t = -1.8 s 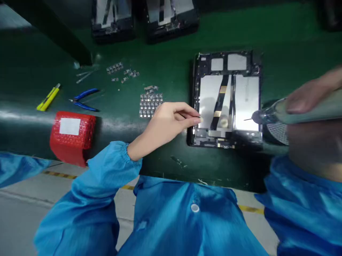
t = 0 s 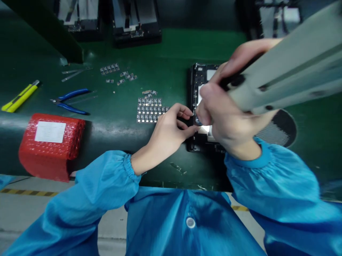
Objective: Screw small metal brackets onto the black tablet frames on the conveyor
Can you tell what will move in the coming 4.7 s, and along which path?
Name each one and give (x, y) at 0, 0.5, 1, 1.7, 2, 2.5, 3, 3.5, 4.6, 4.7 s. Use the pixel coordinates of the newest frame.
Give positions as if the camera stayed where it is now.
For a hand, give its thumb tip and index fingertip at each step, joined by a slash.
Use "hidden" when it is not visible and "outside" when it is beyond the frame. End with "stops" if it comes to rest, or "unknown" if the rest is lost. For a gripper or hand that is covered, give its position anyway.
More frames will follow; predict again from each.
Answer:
pale green electric screwdriver: (283, 71) hidden outside outside outside outside (293, 91) (271, 104) hidden hidden
black tablet frame: (206, 100) (206, 100) (206, 100) (206, 100) (206, 100) (206, 100) (206, 100) (206, 100) (206, 100) (217, 111)
left hand: (197, 128)/(190, 117) (201, 125)/(186, 115) (199, 126)/(186, 113) (199, 126)/(186, 115) (199, 128)/(188, 114) (196, 126)/(194, 107) (191, 124)/(201, 113) (192, 123)/(202, 115) (200, 132)/(202, 128) (204, 146)/(208, 132)
right hand: (165, 93)/(181, 53) (263, 76)/(299, 7) outside (336, 68)/outside (330, 68)/outside outside (203, 109)/(229, 88) (165, 125)/(191, 70) (267, 97)/outside outside

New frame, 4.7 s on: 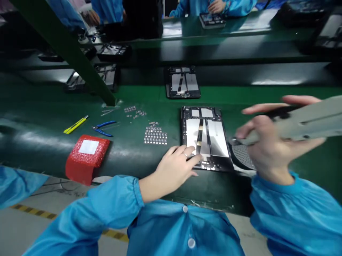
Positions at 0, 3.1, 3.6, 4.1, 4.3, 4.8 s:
pale green electric screwdriver: (302, 122) (270, 138) (269, 139) (268, 139) (282, 138) outside
black tablet frame: (206, 138) (184, 76) stops
black tablet frame: (183, 82) (157, 79) (151, 81) (135, 86) (134, 84) (135, 73)
left hand: (195, 164)/(198, 154) (160, 98)/(160, 91) (159, 88)/(165, 82) (137, 102)/(130, 89) (138, 100)/(129, 89) (132, 74)/(127, 76)
right hand: (244, 122)/(272, 104) (234, 133)/(254, 123) unknown

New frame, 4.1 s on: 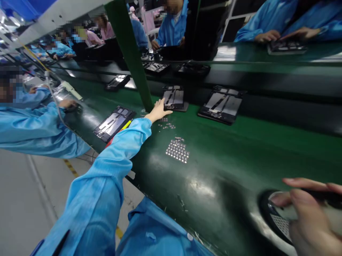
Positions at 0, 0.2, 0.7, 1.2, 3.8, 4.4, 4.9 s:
pale green electric screwdriver: (327, 212) outside outside hidden hidden hidden hidden
black tablet frame: (174, 98) (173, 96) (177, 89) (222, 116) (224, 164) stops
small metal bracket: hidden hidden hidden hidden (181, 143) (208, 170) (205, 168)
left hand: (171, 112)/(169, 100) (172, 110)/(167, 99) (175, 88)/(169, 89) (200, 123)/(196, 105) (178, 142)/(180, 144) (205, 169)/(207, 170) (201, 169)/(204, 168)
right hand: (284, 186)/(319, 186) (293, 187)/(334, 187) outside outside unknown

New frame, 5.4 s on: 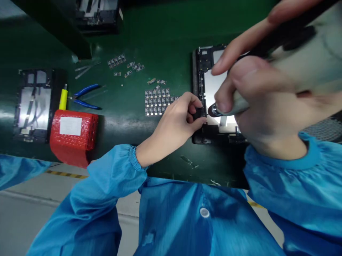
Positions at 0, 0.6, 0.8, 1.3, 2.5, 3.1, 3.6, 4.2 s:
pale green electric screwdriver: (302, 64) (259, 75) (261, 69) (306, 13) hidden hidden hidden hidden
left hand: (200, 119)/(199, 110) (201, 120)/(199, 111) (201, 119)/(201, 109) (200, 116)/(196, 108) (199, 114)/(198, 101) (202, 116)/(195, 101) (272, 108)/(264, 97) (197, 103)/(191, 95)
right hand: (244, 60)/(277, 12) (217, 75)/(221, 45) (200, 83)/(207, 67) (205, 76)/(217, 47) outside unknown

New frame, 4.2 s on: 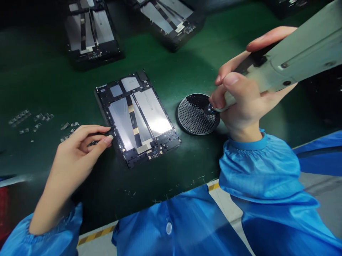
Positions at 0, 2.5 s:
pale green electric screwdriver: (294, 57) (86, 145)
left hand: (112, 138)/(109, 131) (115, 142)/(114, 137)
right hand: (226, 76)/(250, 50) (73, 167)/(45, 149)

